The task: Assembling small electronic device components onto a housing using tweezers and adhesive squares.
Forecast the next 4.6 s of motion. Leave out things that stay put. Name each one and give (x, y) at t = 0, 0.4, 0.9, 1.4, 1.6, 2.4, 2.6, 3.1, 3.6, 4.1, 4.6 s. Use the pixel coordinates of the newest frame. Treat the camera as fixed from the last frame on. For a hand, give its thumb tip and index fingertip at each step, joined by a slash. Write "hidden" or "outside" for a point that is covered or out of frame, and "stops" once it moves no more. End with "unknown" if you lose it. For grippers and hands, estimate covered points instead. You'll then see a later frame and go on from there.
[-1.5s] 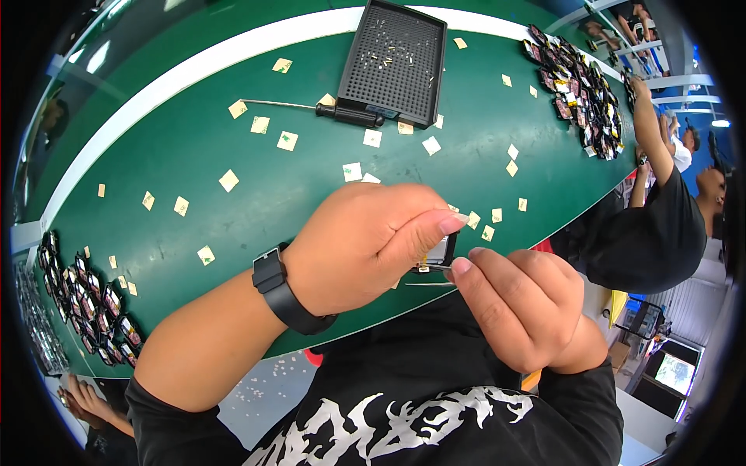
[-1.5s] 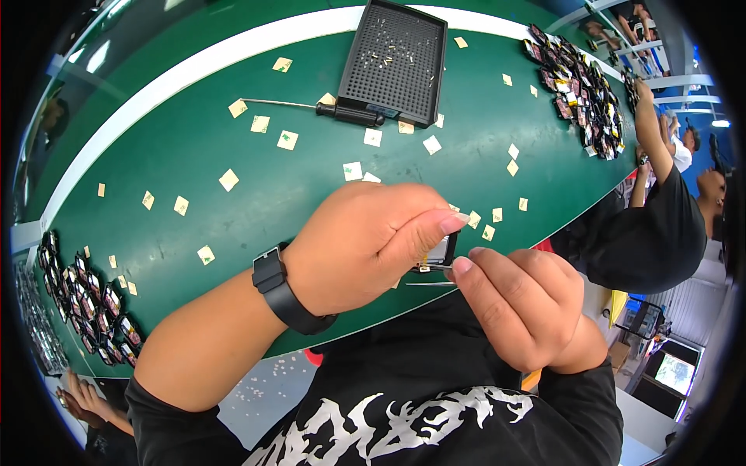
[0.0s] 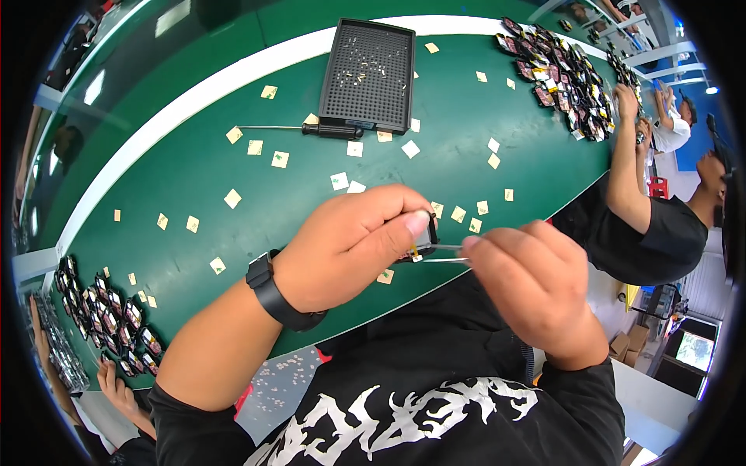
metal tweezers: (452, 252) (514, 190) (506, 179) (497, 171) hidden hidden hidden (449, 241) (451, 255) (291, 447) (284, 454)
black device housing with red circuit board: (423, 238) (404, 222) (413, 236) (419, 240) (426, 215) (146, 378) (158, 411) (175, 436) (187, 446) (226, 447) (244, 448)
black device housing with red circuit board: hidden hidden hidden hidden hidden hidden hidden (421, 251) (395, 285) stops
left hand: (419, 225)/(424, 230) (401, 237)/(420, 209) (378, 261)/(427, 214) (396, 262)/(430, 218) (412, 235)/(428, 205) (163, 400)/(122, 348) (182, 437)/(129, 382) (202, 452)/(137, 415) (216, 459)/(148, 429) (243, 460)/(178, 434) (259, 460)/(198, 437)
right hand: (486, 263)/(480, 242) (509, 196)/(514, 186) (498, 179)/(500, 165) (498, 176)/(499, 162) (543, 148)/(544, 136) (560, 103)/(562, 88) (568, 112)/(567, 94) (449, 213)/(436, 216) (465, 253)/(438, 239) (344, 442)/(294, 453) (337, 453)/(300, 462)

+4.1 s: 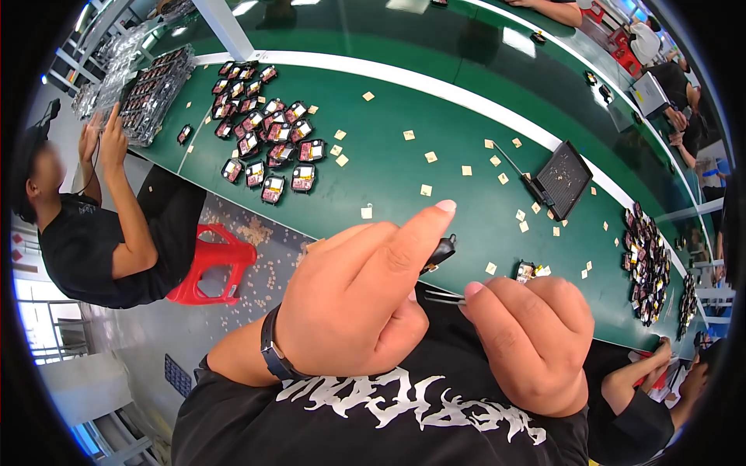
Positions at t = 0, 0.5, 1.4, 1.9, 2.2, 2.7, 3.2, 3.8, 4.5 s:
metal tweezers: (449, 298) (450, 295) (539, 262) (521, 268) (513, 280) (555, 263) (531, 258) (532, 266) (543, 270)
black device housing with red circuit board: (438, 253) (452, 262) (351, 195) hidden hidden hidden hidden hidden hidden
black device housing with red circuit board: (529, 271) (529, 271) (530, 277) (520, 282) (518, 281) (542, 251) (529, 239) stops
left hand: (380, 289)/(435, 212) (396, 298)/(455, 225) (341, 204)/(345, 171) (250, 109)/(242, 106) (238, 105)/(225, 101) (532, 246)/(537, 239) (514, 244)/(536, 221) (517, 244)/(537, 230) (514, 238)/(529, 229)
right hand: (483, 316)/(479, 288) (485, 314)/(485, 293) (523, 285)/(541, 257) (501, 292)/(530, 257) (494, 294)/(521, 268) (530, 268)/(557, 247) (528, 266)/(536, 265) (527, 269)/(535, 267) (523, 263)/(534, 254)

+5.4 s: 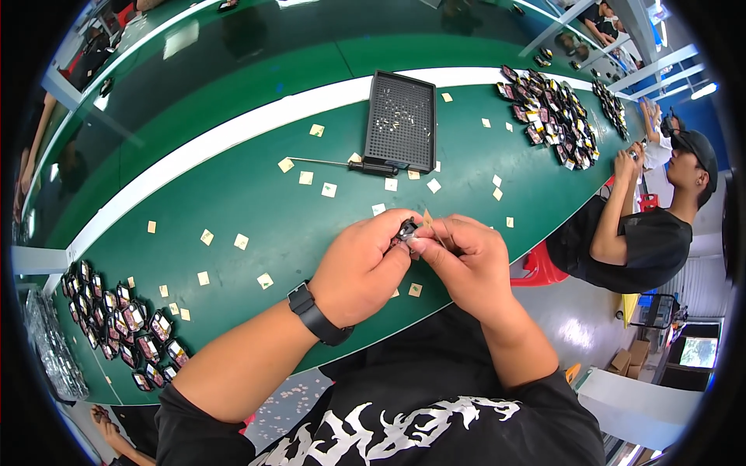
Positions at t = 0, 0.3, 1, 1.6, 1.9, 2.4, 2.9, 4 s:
metal tweezers: (442, 241) (451, 213) (515, 189) (550, 147) hidden hidden hidden (458, 247)
black device housing with red circuit board: (404, 232) (406, 231) (387, 227) (398, 240) (396, 245) (249, 268) (97, 315) hidden
yellow adhesive backing square: (427, 219) (443, 186) (466, 234) stops
left hand: (401, 247)/(418, 232) (398, 252)/(417, 216) (396, 236)/(403, 203) (379, 269)/(409, 205) (387, 261)/(410, 208) (248, 273)/(245, 257) (98, 311)/(93, 306) (397, 241)/(403, 208)
right hand: (415, 245)/(415, 236) (409, 231)/(418, 224) (514, 186)/(519, 184) (552, 154)/(552, 142) (548, 144)/(549, 130) (549, 142)/(546, 130) (545, 145)/(542, 132) (452, 257)/(453, 239)

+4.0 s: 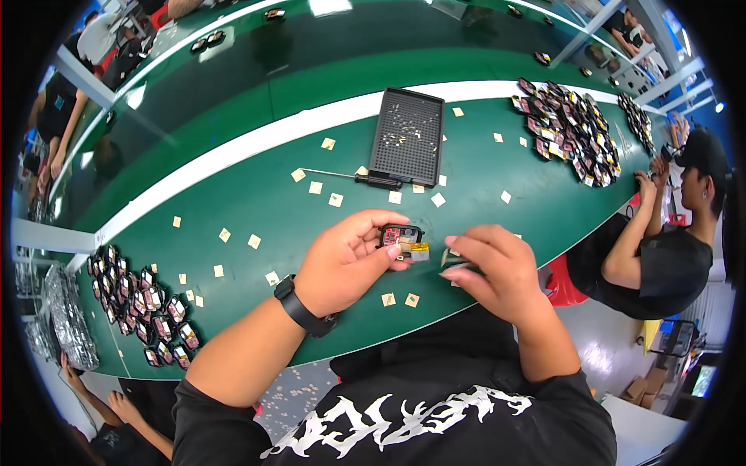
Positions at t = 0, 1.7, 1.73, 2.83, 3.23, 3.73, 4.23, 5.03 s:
metal tweezers: (457, 261) (432, 265) (431, 266) (453, 232) (450, 227) (535, 182) (552, 160) (479, 259)
black device housing with red circuit board: (403, 241) (393, 239) (394, 239) (399, 239) (398, 238) (394, 243) (401, 248) (335, 243)
left hand: (397, 251)/(407, 219) (390, 242)/(395, 225) (389, 243)/(393, 226) (395, 252)/(395, 235) (398, 252)/(401, 231) (396, 253)/(403, 231) (374, 270)/(408, 229) (335, 251)/(325, 234)
right hand: (452, 270)/(451, 253) (412, 265)/(416, 250) (408, 266)/(411, 248) (413, 238)/(419, 225) (409, 241)/(412, 231) (521, 180)/(527, 171) (552, 162)/(553, 150) (488, 269)/(486, 264)

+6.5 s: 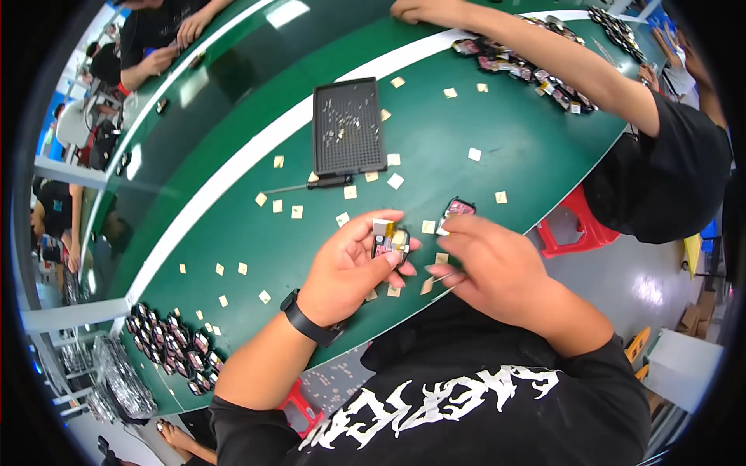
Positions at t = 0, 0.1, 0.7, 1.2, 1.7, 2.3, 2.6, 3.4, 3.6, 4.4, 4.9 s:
metal tweezers: (449, 273) (453, 257) (429, 240) (445, 268) (437, 243) (447, 237) (444, 244) (452, 215) (442, 221) (479, 213) (478, 221)
black device housing with red circuit board: (390, 241) (391, 245) (376, 236) (389, 236) (389, 235) (398, 246) (395, 249) (399, 243) (400, 251) (381, 244) (392, 258)
left hand: (398, 256)/(405, 220) (397, 258)/(399, 215) (387, 248)/(380, 197) (392, 250)/(393, 208) (389, 247)/(401, 209) (391, 257)/(399, 225) (390, 259)/(398, 237) (397, 261)/(403, 225) (397, 269)/(409, 232) (384, 255)/(391, 215) (384, 286)/(400, 216)
right hand: (441, 271)/(440, 253) (446, 269)/(456, 252) (420, 253)/(438, 247) (413, 259)/(434, 252) (420, 251)/(437, 241) (416, 253)/(421, 245) (416, 259)/(423, 260) (412, 241)/(422, 226) (406, 249)/(418, 233) (459, 243)/(468, 197) (457, 246)/(466, 199)

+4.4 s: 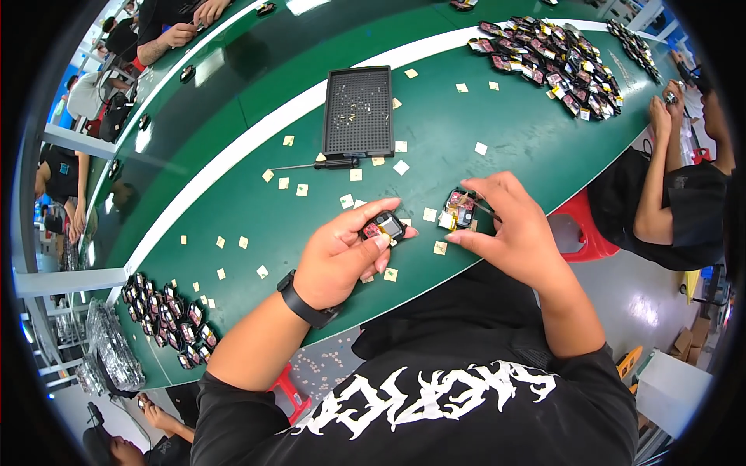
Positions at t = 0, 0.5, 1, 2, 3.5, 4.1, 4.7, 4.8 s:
metal tweezers: (481, 206) (480, 215) hidden hidden hidden (420, 180) (414, 206) (414, 205)
black device housing with red circuit board: (382, 230) (391, 241) (311, 247) hidden hidden hidden hidden hidden
black device housing with red circuit board: (459, 210) (459, 212) (472, 208) (460, 217) (358, 190) (362, 199) (370, 201) (372, 202)
left hand: (384, 240)/(394, 202) (381, 269)/(402, 201) (303, 261)/(307, 224) (158, 298)/(144, 293) (347, 194)/(348, 173) (361, 202)/(352, 184) (368, 210)/(362, 194) (370, 211)/(367, 191)
right hand: (460, 235)/(471, 190) (458, 239)/(469, 192) (472, 230)/(476, 189) (457, 238)/(472, 199) (401, 218)/(414, 212) (424, 186)/(412, 173) (409, 214)/(421, 207) (410, 214)/(422, 207)

